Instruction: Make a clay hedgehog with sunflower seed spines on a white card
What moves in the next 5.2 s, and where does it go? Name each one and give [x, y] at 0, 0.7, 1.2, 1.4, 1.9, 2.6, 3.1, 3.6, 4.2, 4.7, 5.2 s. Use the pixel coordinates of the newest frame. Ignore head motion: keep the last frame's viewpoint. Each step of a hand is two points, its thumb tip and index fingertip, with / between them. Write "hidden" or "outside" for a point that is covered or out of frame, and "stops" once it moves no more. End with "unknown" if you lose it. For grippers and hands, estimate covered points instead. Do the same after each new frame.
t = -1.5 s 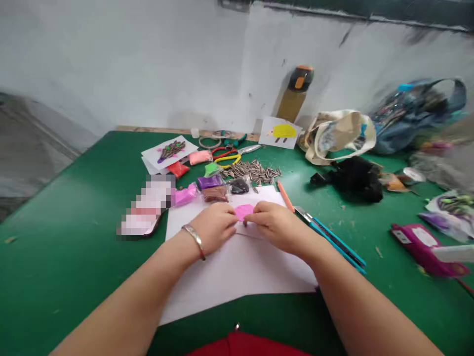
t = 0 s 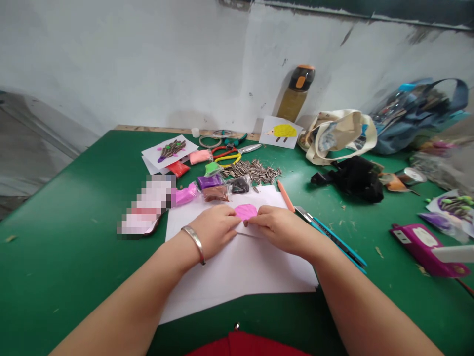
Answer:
right hand: [258, 225]/[247, 228] [253, 227]/[241, 227] [252, 228]/[246, 232] [253, 228]/[247, 232] [255, 225]/[244, 227] [255, 225]/[246, 227] [273, 207]/[265, 213] [270, 202]/[261, 207] [257, 188]/[252, 189] [259, 220]/[249, 221] [255, 226]/[246, 227]

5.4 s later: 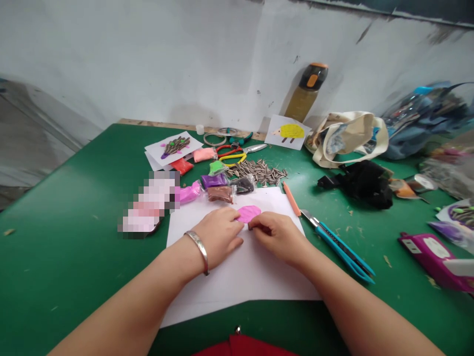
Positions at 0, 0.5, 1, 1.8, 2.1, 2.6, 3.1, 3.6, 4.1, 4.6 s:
left hand: [241, 239]/[239, 236] [241, 240]/[239, 236] [241, 240]/[239, 236] [242, 239]/[239, 236] [241, 240]/[239, 236] [242, 240]/[239, 236] [239, 232]/[240, 231] [234, 229]/[233, 230] [232, 225]/[232, 224] [233, 225]/[233, 223]

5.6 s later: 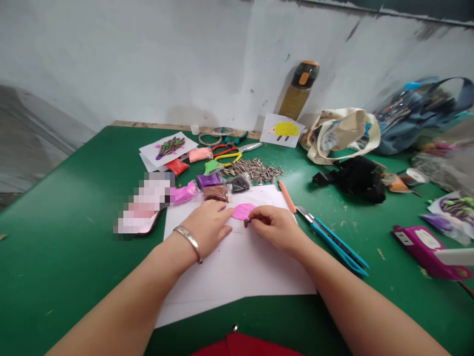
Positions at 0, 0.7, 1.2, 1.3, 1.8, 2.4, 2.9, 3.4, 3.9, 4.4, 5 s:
bag of brown clay: [216, 193] [216, 193] [216, 193] [216, 193] [221, 193] [233, 196] [241, 212] [236, 212] [237, 211] [240, 214] [242, 215]
sunflower seed: [248, 221] [248, 220] [251, 216] [251, 216] [256, 207] [259, 204] hidden hidden hidden hidden hidden
left hand: [231, 226]/[233, 217] [230, 226]/[231, 219] [231, 222]/[232, 219] [229, 210]/[231, 208] [219, 198]/[223, 189] [237, 206]/[244, 200] [244, 217]/[251, 221] [247, 215]/[250, 218] [247, 215]/[250, 215] [244, 218]/[253, 213] [246, 219]/[253, 212]
right hand: [257, 222]/[248, 223] [257, 222]/[248, 224] [257, 218]/[249, 217] [258, 217]/[250, 216] [264, 209]/[256, 208] [265, 205]/[258, 205] [266, 208]/[255, 206] [257, 217]/[250, 215] [254, 216]/[250, 211] [250, 217]/[245, 212] [252, 220]/[248, 216]

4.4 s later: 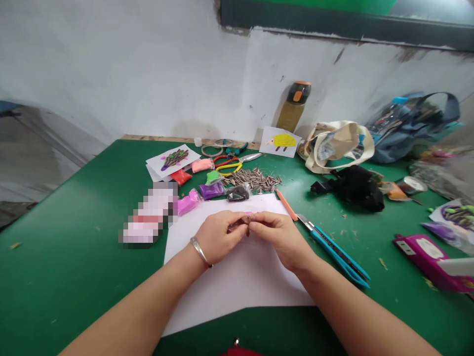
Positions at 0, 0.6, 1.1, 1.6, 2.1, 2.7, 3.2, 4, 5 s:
right hand: [250, 225]/[245, 220] [252, 229]/[248, 224] [251, 229]/[252, 228] [255, 227]/[257, 228] [254, 232]/[256, 229] [261, 217]/[258, 224] [260, 218]/[260, 223] [259, 220]/[263, 220] [257, 219]/[253, 217]

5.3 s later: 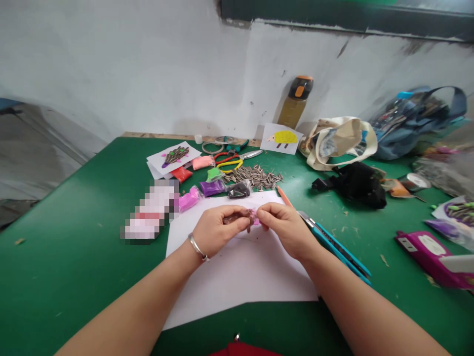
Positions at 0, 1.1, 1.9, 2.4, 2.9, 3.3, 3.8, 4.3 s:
bag of brown clay: [239, 217] [244, 220] [220, 200] [220, 188] stops
small piece of brown clay: hidden hidden [259, 209] [255, 212] [259, 211] [261, 210] [254, 218] [249, 218]
left hand: [252, 221]/[253, 218] [252, 214]/[249, 226] [227, 192]/[229, 199] [231, 205]/[236, 197] [238, 210]/[242, 207] [240, 211]/[244, 212] [250, 220]/[253, 216] [247, 216]/[252, 221]
right hand: [257, 212]/[257, 221] [257, 216]/[256, 219] [265, 208]/[261, 206] [261, 211]/[259, 207] [261, 212]/[260, 212] [262, 209]/[267, 220] [257, 213]/[260, 225] [256, 213]/[248, 226]

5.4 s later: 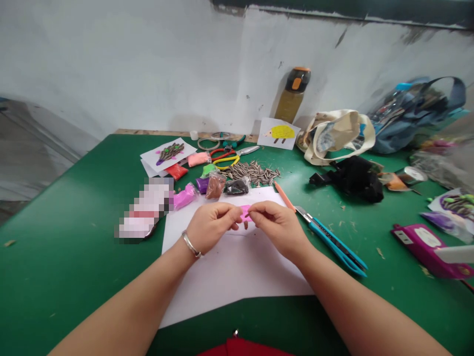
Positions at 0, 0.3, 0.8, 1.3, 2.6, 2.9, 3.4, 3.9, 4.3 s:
small piece of brown clay: [247, 215] [242, 221] stops
left hand: [243, 209]/[243, 222] [232, 206]/[234, 217] [230, 214]/[235, 215] [231, 223]/[240, 227] [235, 226]/[239, 227] [235, 227]/[239, 227] [235, 226]/[243, 224] [234, 232]/[245, 224] [235, 230]/[242, 225]
right hand: [253, 214]/[247, 216] [247, 220]/[242, 227] [243, 222]/[238, 224] [248, 223]/[240, 222] [252, 227]/[239, 226] [254, 227]/[242, 227] [258, 223]/[244, 222] [265, 203]/[257, 207] [262, 203]/[259, 208]

